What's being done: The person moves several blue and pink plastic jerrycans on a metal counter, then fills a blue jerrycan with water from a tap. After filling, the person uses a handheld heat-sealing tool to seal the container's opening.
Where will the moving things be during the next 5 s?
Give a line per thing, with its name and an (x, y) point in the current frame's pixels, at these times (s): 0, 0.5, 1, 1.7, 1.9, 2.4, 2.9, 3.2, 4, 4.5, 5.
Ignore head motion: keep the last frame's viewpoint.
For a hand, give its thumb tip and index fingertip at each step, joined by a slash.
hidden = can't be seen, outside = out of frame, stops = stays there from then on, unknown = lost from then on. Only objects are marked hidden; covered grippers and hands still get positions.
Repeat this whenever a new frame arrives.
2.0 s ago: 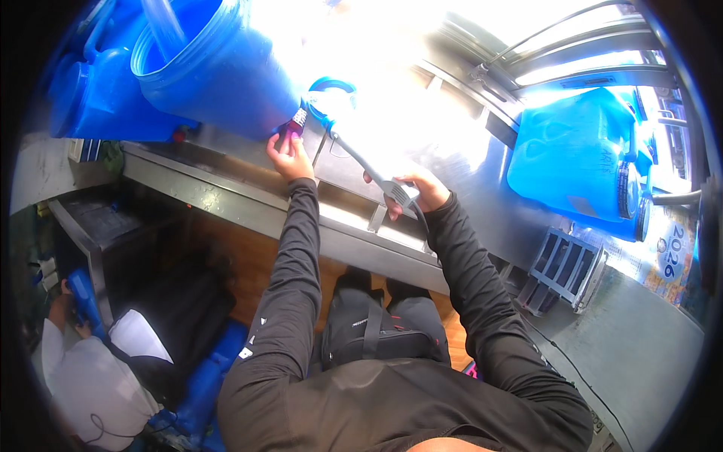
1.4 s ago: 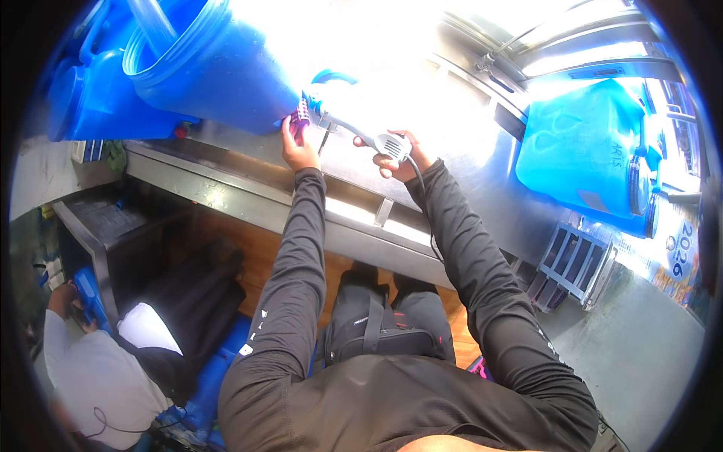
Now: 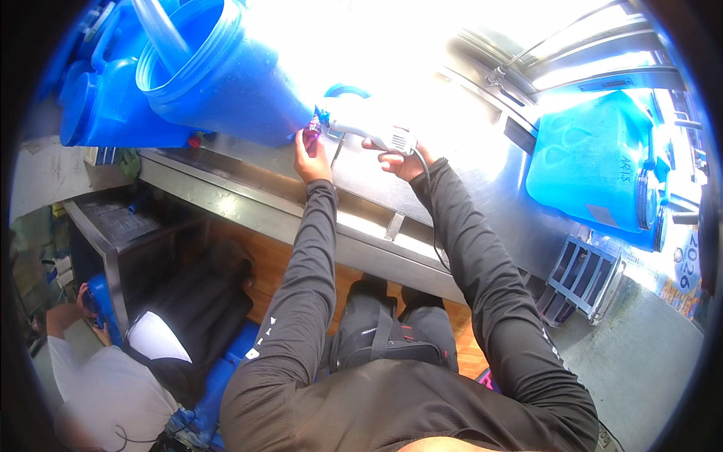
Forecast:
white handheld heat gun: (371, 124) (376, 129) (376, 144) (372, 143) (375, 149) (369, 169) (334, 185) (317, 180) (349, 161) (370, 117) (375, 118)
left hand: (318, 140)/(303, 128) (320, 137)/(303, 129) (316, 139)/(302, 130) (315, 138)/(301, 128) (316, 139)/(301, 127) (318, 139)/(302, 125) (301, 287)/(302, 282) (292, 333)/(292, 329) (302, 159)/(307, 152) (307, 133)/(313, 128) (316, 132)/(319, 129)
right hand: (399, 125)/(366, 130) (411, 134)/(373, 135) (407, 147)/(373, 153) (401, 143)/(373, 150) (405, 148)/(378, 152) (395, 169)/(365, 173) (339, 215)/(346, 182) (317, 210)/(329, 171) (362, 178)/(355, 164) (390, 112)/(374, 120) (398, 112)/(380, 119)

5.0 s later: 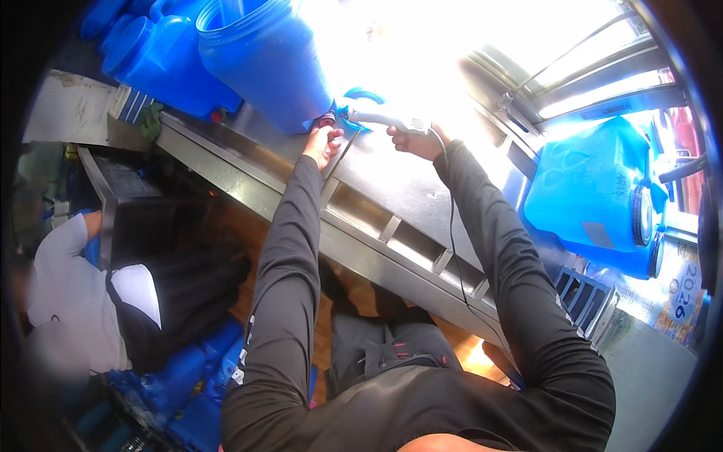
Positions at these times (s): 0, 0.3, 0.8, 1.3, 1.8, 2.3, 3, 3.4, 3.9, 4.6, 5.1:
white handheld heat gun: (386, 118) (387, 119) (369, 144) (429, 327) (595, 327) (608, 317) (608, 322) (608, 322) hidden hidden hidden
clear plastic liner: hidden hidden hidden hidden hidden hidden hidden hidden (363, 118) (369, 122) (356, 157)
left hand: (331, 129)/(334, 128) (332, 128)/(335, 129) (294, 226)/(301, 224) (260, 331)/(259, 338) (296, 260)/(294, 269) (323, 295)/(321, 305) (254, 319)/(255, 317) (246, 351)/(247, 347) (262, 371)/(263, 370) (229, 352)/(229, 349) (297, 177)/(288, 150)
right hand: (408, 116)/(391, 120) (410, 121)/(390, 123) (397, 150)/(379, 155) (428, 350)/(435, 311) (572, 336)/(593, 330) (595, 324)/(608, 326) (415, 261)/(411, 255) (367, 124)/(377, 116) (367, 47)/(377, 38) (377, 119)/(385, 112) (341, 143)/(340, 139)

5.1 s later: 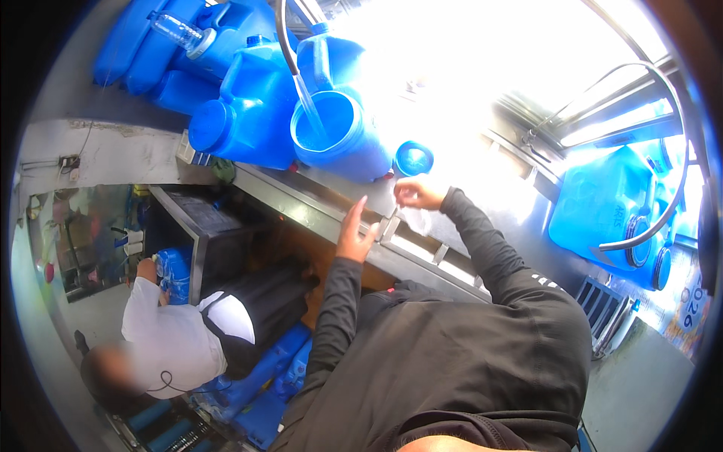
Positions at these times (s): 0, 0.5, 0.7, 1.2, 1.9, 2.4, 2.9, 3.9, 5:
clear plastic liner: (415, 217) (399, 218) (382, 223) (355, 251) (337, 253) (339, 256) (336, 257) (341, 258) (335, 263)
left hand: (372, 227)/(364, 208) (380, 229)/(373, 219) (372, 229)/(366, 227) (339, 255)/(339, 255) (320, 258)/(326, 255) (318, 258)/(325, 254) (318, 261)/(325, 257) stops
right hand: (402, 201)/(401, 197) (389, 225)/(382, 223) (390, 203)/(385, 200) unknown

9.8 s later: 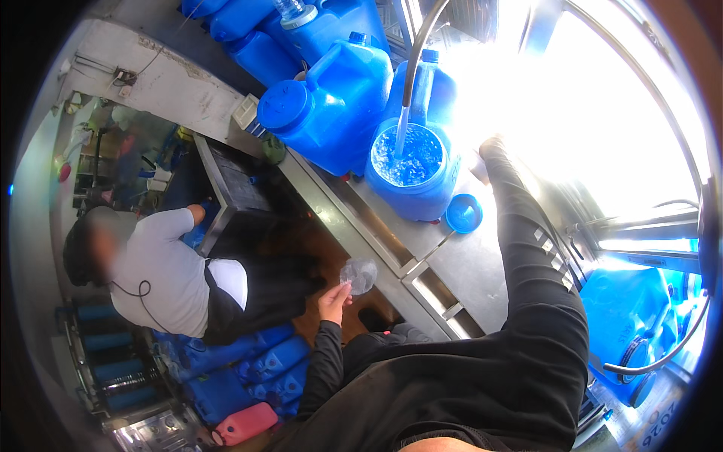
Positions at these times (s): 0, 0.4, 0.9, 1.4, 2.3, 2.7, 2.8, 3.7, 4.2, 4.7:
blue plastic jerrycan: (416, 140) (416, 140) (416, 140) (416, 140) (416, 140) (416, 140) (416, 140) (416, 140) (420, 163) (427, 163)
blue and grey jerrycan lid: (463, 214) (463, 214) (463, 214) (510, 182) (518, 243) (450, 170) (425, 152) (424, 154) (411, 151) (425, 158)
clear plastic liner: (358, 276) (360, 280) (354, 269) (357, 264) (423, 148) (430, 157) stops
left hand: (347, 287)/(347, 282) (344, 288)/(344, 282) (331, 271)/(336, 267) (323, 265)/(329, 259) (396, 117)/(403, 111) (390, 116)/(389, 87) (390, 146)/(389, 98) (415, 188)/(452, 140) (408, 181)/(438, 124) (417, 183)/(448, 134)

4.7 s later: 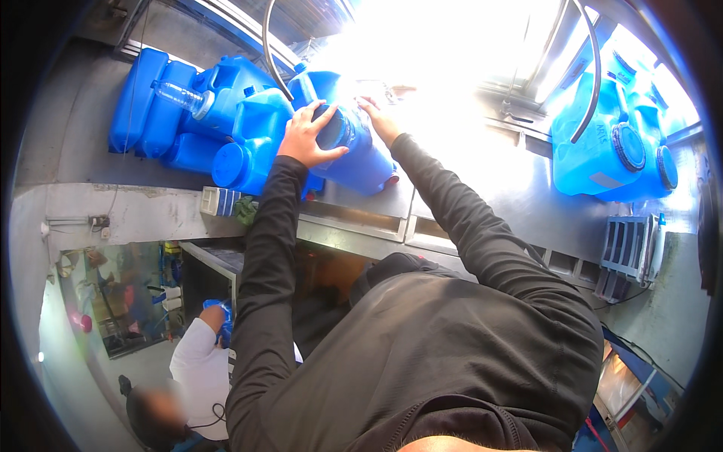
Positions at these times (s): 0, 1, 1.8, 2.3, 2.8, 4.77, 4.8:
blue plastic jerrycan: (350, 138) (345, 143) (395, 158) (500, 192) (598, 244) (608, 244) (608, 244)
blue and grey jerrycan lid: (332, 128) (325, 134) (330, 164) (460, 163) (594, 277) (638, 297) (638, 297)
blue plastic jerrycan: (255, 141) (255, 141) (255, 141) (255, 141) (255, 141) (290, 161) (293, 161)
blue jerrycan lid: (228, 165) (228, 165) (228, 165) (228, 165) hidden (258, 162) (261, 160)
left hand: (343, 149)/(337, 104) (308, 130)/(275, 134) (345, 202)/(355, 178) (426, 188)/(446, 165) (526, 292)/(547, 230) (300, 201)/(264, 172) (304, 205)/(270, 173)
right hand: (359, 102)/(351, 98) (344, 99)/(334, 103) (366, 202)/(393, 171) (428, 253)/(481, 225) (545, 280)/(586, 288) (265, 188)/(254, 141) (268, 189)/(260, 142)

